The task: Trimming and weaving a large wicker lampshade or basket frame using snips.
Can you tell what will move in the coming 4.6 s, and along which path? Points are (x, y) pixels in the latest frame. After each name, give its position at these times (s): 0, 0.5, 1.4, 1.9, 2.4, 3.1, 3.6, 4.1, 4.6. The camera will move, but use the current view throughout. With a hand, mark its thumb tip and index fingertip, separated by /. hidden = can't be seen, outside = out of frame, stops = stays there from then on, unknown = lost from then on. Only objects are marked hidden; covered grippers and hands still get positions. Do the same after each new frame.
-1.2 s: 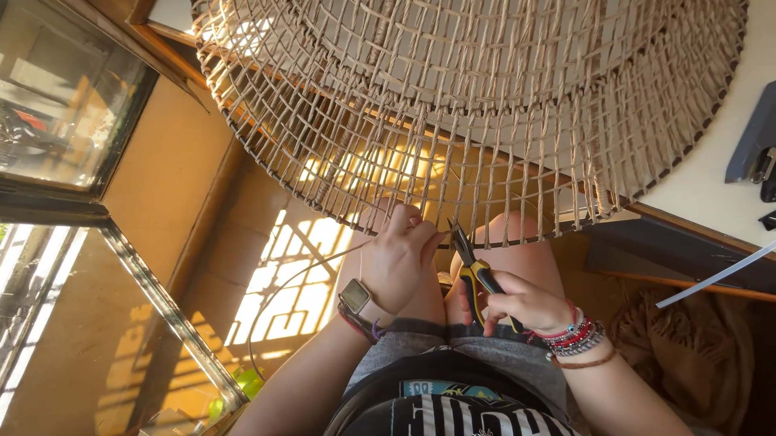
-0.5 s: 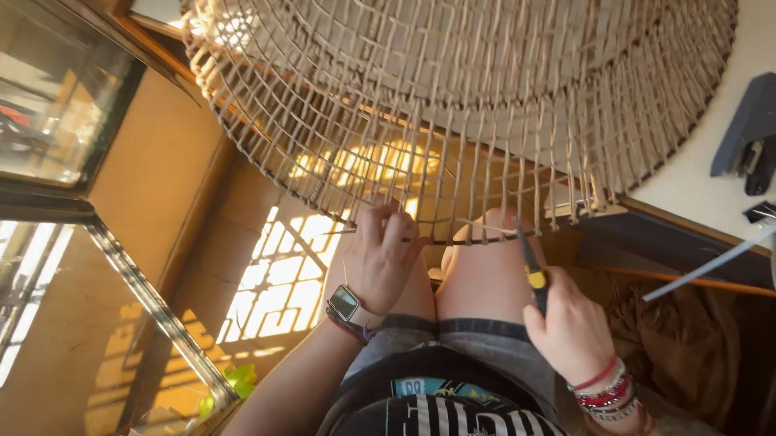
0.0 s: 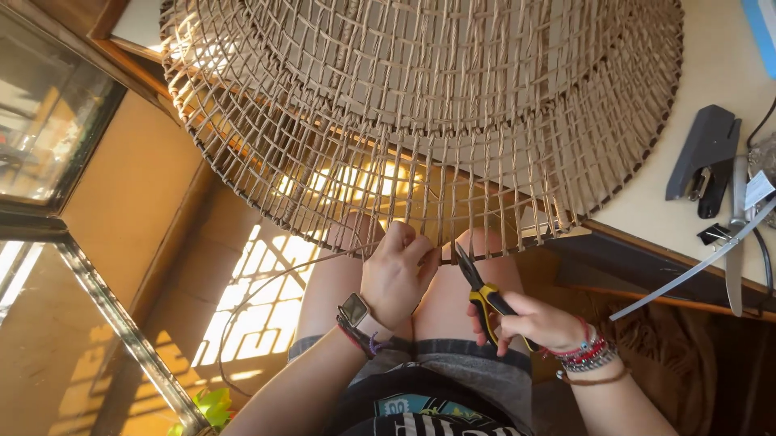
yellow and black snips: (484, 297) (485, 276) (468, 300) (431, 290) (470, 300) (470, 281) (517, 295) (495, 286) (547, 270)
long thin wicker strand: (273, 276) (206, 210) stops
left hand: (436, 249)/(427, 254) (411, 259)/(424, 257) (399, 276)/(396, 244) (386, 242)/(378, 248) (425, 255)/(418, 255) (407, 253)/(403, 236) (480, 264)/(467, 261) (454, 255)/(438, 259) (437, 289)/(430, 281)
right hand: (491, 320)/(468, 317) (479, 307)/(493, 283) (470, 323)/(464, 319) (439, 319)/(417, 316) (474, 327)/(467, 324) (483, 299)/(472, 284) (526, 330)/(503, 322) (509, 316)/(483, 307) (546, 292)/(551, 272)

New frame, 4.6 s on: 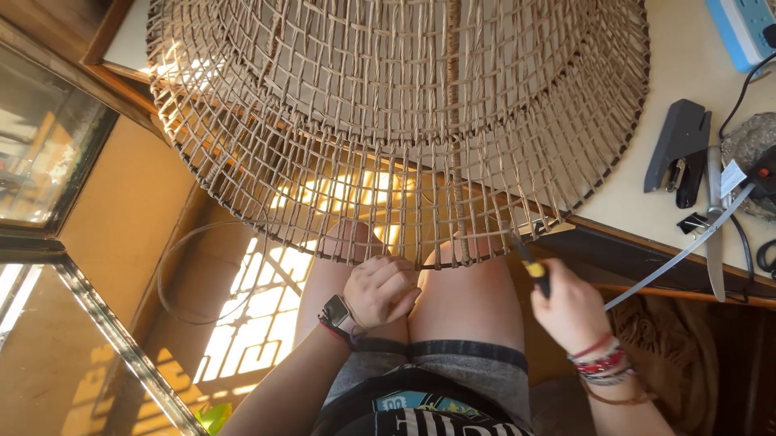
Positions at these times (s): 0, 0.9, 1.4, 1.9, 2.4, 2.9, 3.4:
yellow and black snips: (535, 269) (340, 277) (342, 274) stops
long thin wicker strand: (212, 224) (247, 224) (246, 224) (249, 224) (248, 225) (250, 222) (262, 228)
left hand: (423, 292)/(417, 284) (369, 268)/(358, 264) (377, 268)/(361, 267) (380, 267)/(363, 266) (379, 269)/(364, 266) (379, 266)/(365, 257) (380, 267)/(363, 266)
right hand: (535, 290)/(539, 271) (494, 247)/(506, 243) (557, 260)/(565, 244) (522, 228)/(504, 226) (533, 277)/(522, 266) (463, 245)/(476, 246) (469, 247)/(485, 244)

